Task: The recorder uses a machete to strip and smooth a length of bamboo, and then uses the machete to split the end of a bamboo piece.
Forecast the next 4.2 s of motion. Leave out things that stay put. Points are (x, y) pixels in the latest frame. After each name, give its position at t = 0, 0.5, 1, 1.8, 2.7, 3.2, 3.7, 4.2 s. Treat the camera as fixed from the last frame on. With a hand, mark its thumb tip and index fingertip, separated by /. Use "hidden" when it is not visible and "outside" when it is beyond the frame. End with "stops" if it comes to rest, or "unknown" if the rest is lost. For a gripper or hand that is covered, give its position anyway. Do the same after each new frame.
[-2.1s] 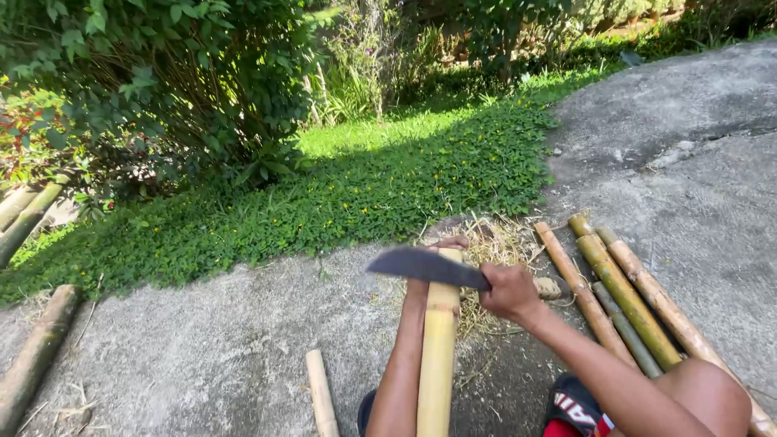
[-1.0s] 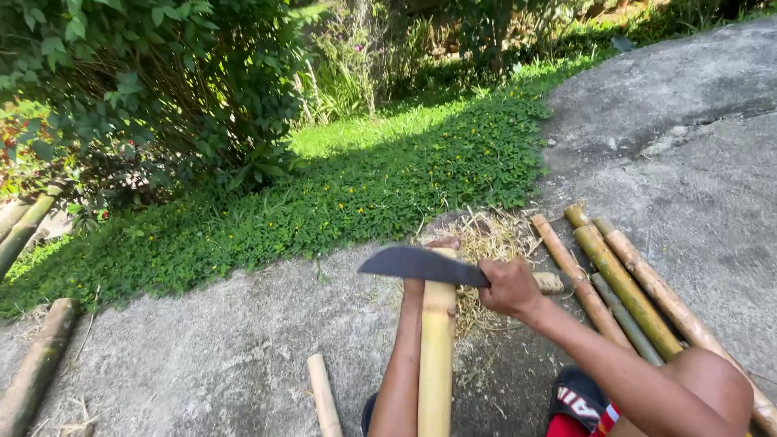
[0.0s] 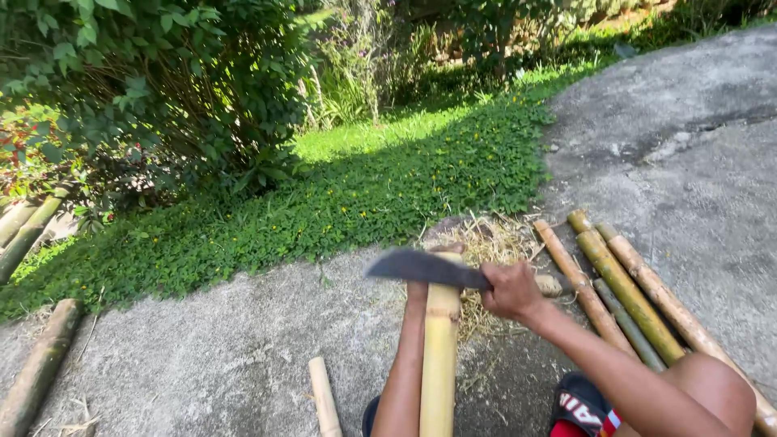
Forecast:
machete with wrapped handle: (455, 276) (457, 281) (459, 291) (494, 271) (542, 261) (543, 293) (492, 314) (506, 328)
pale stripped bamboo length: (439, 374) (440, 380) (441, 372) (432, 365) (492, 318) (482, 307) (424, 261) (435, 271)
left hand: (427, 249)/(446, 247) (433, 253)/(454, 249) (435, 255)/(455, 252) (440, 242)/(445, 236) (482, 398)/(481, 383) (496, 276)/(485, 270) (400, 210)/(398, 207) (453, 265)/(428, 243)
right hand: (487, 284)/(489, 285) (487, 281)/(490, 283) (489, 293)/(488, 293) (487, 298)/(486, 301) (510, 277)/(516, 293) (527, 303)/(510, 304) (479, 361)/(471, 339) (488, 373)/(477, 351)

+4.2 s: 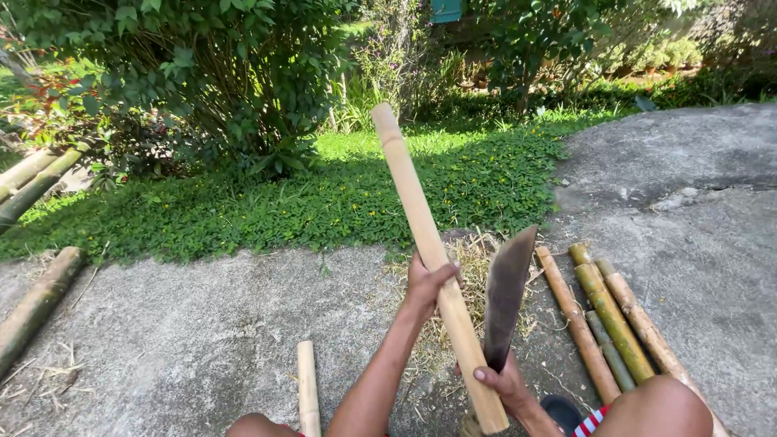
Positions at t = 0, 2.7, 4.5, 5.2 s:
machete with wrapped handle: (499, 334) (527, 360) (424, 372) (442, 208)
pale stripped bamboo length: (439, 269) (294, 368) stops
orange-brown bamboo length: (577, 323) (577, 323) (620, 261) (479, 204)
left hand: (458, 265)/(437, 242) outside/(283, 421) (442, 374)/(433, 349) (477, 203)/(473, 161)
right hand: (476, 372)/(467, 353) (523, 351)/(512, 343) (658, 292)/(667, 267) (520, 151)/(494, 160)

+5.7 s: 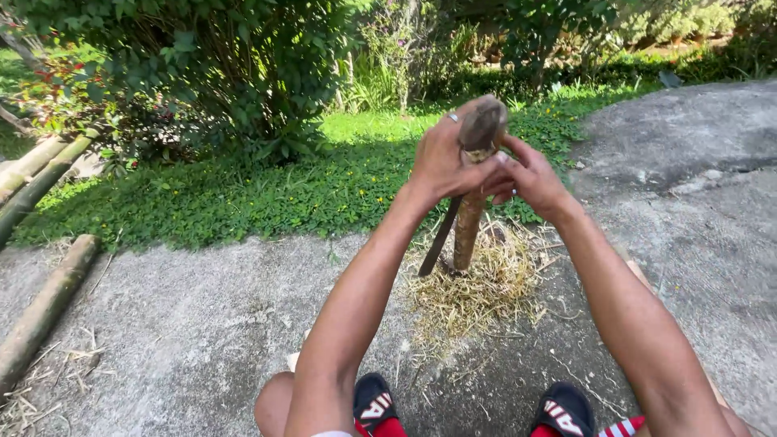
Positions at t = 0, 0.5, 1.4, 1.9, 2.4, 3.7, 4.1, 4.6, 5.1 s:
machete with wrapped handle: (461, 188) (525, 218) (543, 273) (554, 203) (518, 226) (488, 243) (482, 249) (478, 261) (543, 266)
orange-brown bamboo length: (472, 204) (503, 188) (465, 215) (464, 201) (477, 222) (464, 236) (467, 246) (468, 248) (460, 242)
left hand: (496, 162)/(495, 103) (546, 223)/(511, 172) (479, 179)/(478, 146) (481, 169)/(463, 158) (475, 210)/(472, 206) (453, 231)/(444, 230) (455, 236)/(447, 233) (454, 240)/(447, 238) (448, 232)/(444, 231)
right hand: (500, 154)/(487, 146) (537, 240)/(497, 243) (536, 323)/(545, 297) (540, 254)/(533, 234) (517, 277)/(515, 265) (499, 297)/(496, 285) (490, 297)/(490, 293) (486, 307)/(488, 299) (538, 354)/(527, 333)

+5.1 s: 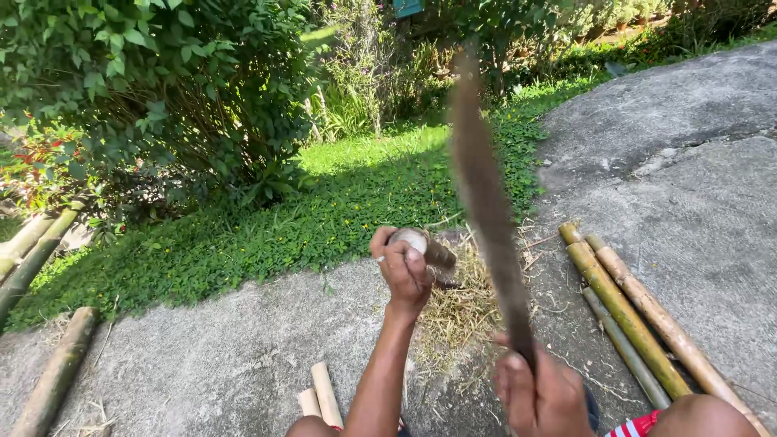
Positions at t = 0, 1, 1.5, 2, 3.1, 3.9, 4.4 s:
machete with wrapped handle: (504, 267) (454, 275) (448, 271) (463, 293) (458, 263) (460, 278) (469, 274)
orange-brown bamboo length: (431, 254) (438, 265) (436, 262) (440, 260) (439, 251) (443, 261) (443, 267)
left hand: (418, 247)/(415, 246) (426, 266)/(418, 263) (423, 265)/(416, 262) (425, 265)/(417, 263) (435, 259)/(424, 250) (435, 265)/(424, 258) (431, 266)/(422, 259)
right hand: (510, 349)/(500, 331) (472, 313)/(471, 308) (469, 323)/(471, 316) (471, 318)/(475, 310) (479, 309)/(484, 301) (478, 324)/(482, 317) (478, 320)/(474, 327)

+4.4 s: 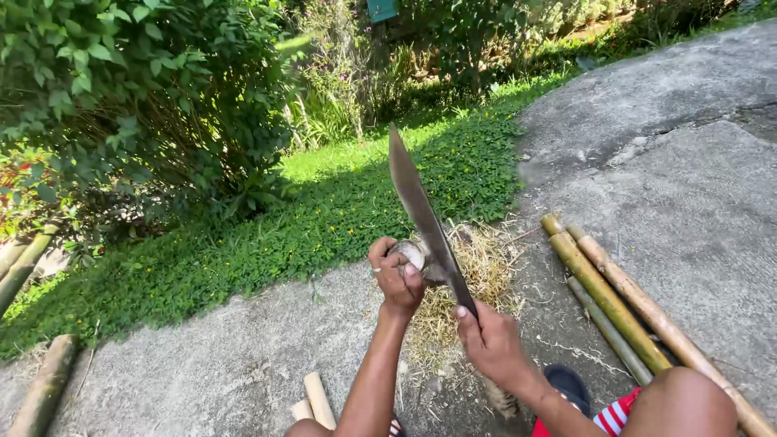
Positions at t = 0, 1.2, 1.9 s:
machete with wrapped handle: (449, 267) (448, 275) (446, 293)

